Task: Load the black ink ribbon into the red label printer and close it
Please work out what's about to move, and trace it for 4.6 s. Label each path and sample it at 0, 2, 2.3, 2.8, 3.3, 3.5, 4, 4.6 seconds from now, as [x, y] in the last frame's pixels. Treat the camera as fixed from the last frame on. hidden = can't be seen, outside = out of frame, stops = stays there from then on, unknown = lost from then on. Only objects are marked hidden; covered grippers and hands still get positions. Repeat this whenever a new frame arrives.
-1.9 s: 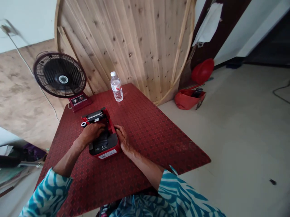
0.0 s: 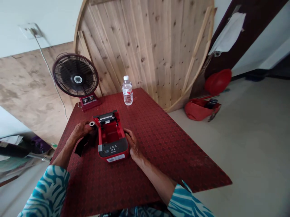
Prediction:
black ink ribbon roll: [92, 127] [105, 138] [109, 138] [112, 137] [112, 140] stops

